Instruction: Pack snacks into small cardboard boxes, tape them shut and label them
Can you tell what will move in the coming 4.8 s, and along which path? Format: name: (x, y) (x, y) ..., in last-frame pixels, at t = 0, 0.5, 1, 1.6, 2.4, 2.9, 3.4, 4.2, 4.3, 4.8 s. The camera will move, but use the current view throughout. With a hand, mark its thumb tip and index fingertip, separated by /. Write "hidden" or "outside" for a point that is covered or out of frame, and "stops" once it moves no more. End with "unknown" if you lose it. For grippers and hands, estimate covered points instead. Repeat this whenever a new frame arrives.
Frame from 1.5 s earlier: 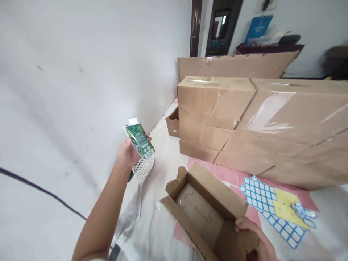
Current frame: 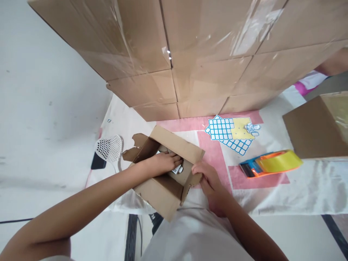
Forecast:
small cardboard box: (164, 170) (170, 173) (172, 172) (170, 167) stops
orange and blue tape dispenser with yellow tape: (271, 164) (271, 164) (271, 164) (271, 164) (271, 164) (268, 165) (263, 172) (263, 174) (263, 174) (263, 182)
left hand: (174, 165)/(182, 167) (141, 163)/(133, 141) (142, 212)/(136, 167) (143, 170)/(143, 163) (157, 176)/(170, 162) (174, 182)/(180, 166) (188, 192)/(195, 184) (251, 212)/(242, 219) (250, 216)/(241, 223) (227, 225)/(211, 198)
right hand: (203, 176)/(194, 175) (198, 164)/(193, 152) (195, 153)/(208, 131) (207, 153)/(200, 136) (251, 178)/(261, 175) (273, 167)/(273, 165) (261, 171)/(259, 163) unknown

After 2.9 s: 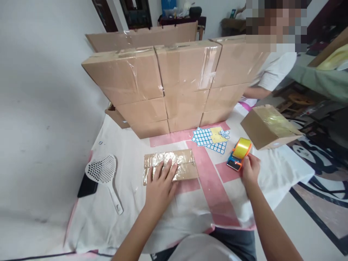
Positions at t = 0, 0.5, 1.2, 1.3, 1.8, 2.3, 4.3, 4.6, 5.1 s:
orange and blue tape dispenser with yellow tape: (239, 154) (237, 158) (236, 157) (236, 157) (235, 160) (234, 175) hidden (242, 161) (243, 155)
left hand: (175, 179)/(178, 162) (188, 180)/(192, 169) (234, 183)/(230, 192) (234, 187)/(230, 196) (222, 203)/(207, 192) (235, 188)/(220, 140) (220, 202)/(216, 208) (214, 192)/(208, 194) (198, 187)/(194, 186)
right hand: (242, 154)/(243, 154) (235, 156)/(233, 153) unknown

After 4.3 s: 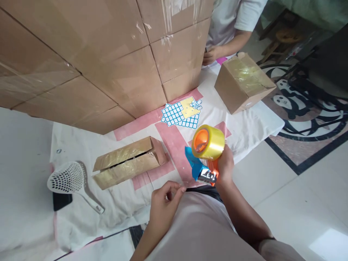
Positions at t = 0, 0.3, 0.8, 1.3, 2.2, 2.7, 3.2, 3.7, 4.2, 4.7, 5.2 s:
small strip of blue and white labels: (196, 104) (196, 104) (196, 104) (196, 104) (196, 104) (196, 104) (191, 103) (183, 106) (172, 111) (184, 115) (183, 118)
left hand: (183, 186)/(181, 191) (172, 182)/(171, 181) (153, 182)/(153, 179) (126, 180)/(106, 168) (152, 177)/(146, 158) (149, 172)/(147, 157) (149, 172)/(148, 157) (146, 170)/(147, 159) (181, 110)/(177, 113) (186, 110)/(184, 116) (182, 114)/(178, 124)

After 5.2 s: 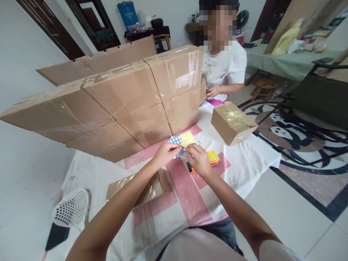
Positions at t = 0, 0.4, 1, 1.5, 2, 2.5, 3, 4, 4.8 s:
small strip of blue and white labels: (183, 151) (182, 158) (186, 159) (186, 161) (186, 160) (187, 161) (184, 141) (178, 145) (178, 145)
left hand: (183, 147)/(180, 156) (183, 152)/(182, 157) (184, 156)/(184, 161) (183, 161)/(184, 165) (183, 160)/(181, 165) (181, 161)/(177, 165) (185, 142)/(183, 143) (184, 168)/(184, 177) (178, 176)/(177, 183)
right hand: (187, 150)/(184, 154) (187, 153)/(184, 157) (189, 158)/(186, 161) (189, 161)/(186, 165) (190, 162)/(187, 166) (192, 163)/(190, 167) (193, 157)/(193, 162) (189, 170)/(186, 170) (189, 177)/(186, 178)

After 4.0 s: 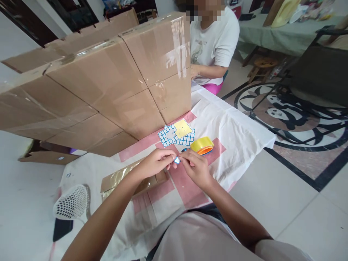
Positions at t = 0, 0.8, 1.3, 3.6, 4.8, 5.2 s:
small cardboard box: (135, 181) (135, 181) (135, 181) (213, 94) hidden hidden
small cardboard box: (48, 154) (48, 154) (48, 154) (48, 154) (39, 147) (43, 145)
left hand: (176, 156)/(176, 165) (170, 164)/(169, 172) (180, 138)/(176, 137) (177, 111)/(184, 113) (23, 210)/(28, 206) (64, 163)/(65, 162)
right hand: (181, 157)/(178, 158) (181, 164)/(177, 166) (169, 174)/(165, 175) (210, 122)/(211, 112) (46, 160)/(47, 154) (49, 157)/(49, 152)

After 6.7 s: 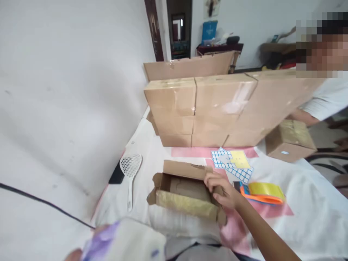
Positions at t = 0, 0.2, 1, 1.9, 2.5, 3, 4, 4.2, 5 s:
orange and blue tape dispenser with yellow tape: (261, 193) (261, 193) (261, 193) (261, 193) (261, 193) (261, 193) (250, 210) (255, 202) (294, 216)
small cardboard box: (188, 192) (203, 218) (200, 201) (190, 183) (191, 187) (190, 186) (192, 189) stops
purple soft packet: hidden (168, 195) (198, 195) (195, 182) (195, 182) hidden hidden hidden hidden
right hand: (213, 197)/(211, 196) (220, 204)/(214, 197) (220, 188)/(215, 179) (215, 175)/(206, 168) (211, 176)/(204, 167) (266, 207)/(262, 204) (270, 205)/(250, 205) (270, 205)/(256, 209) (295, 209)/(283, 204)

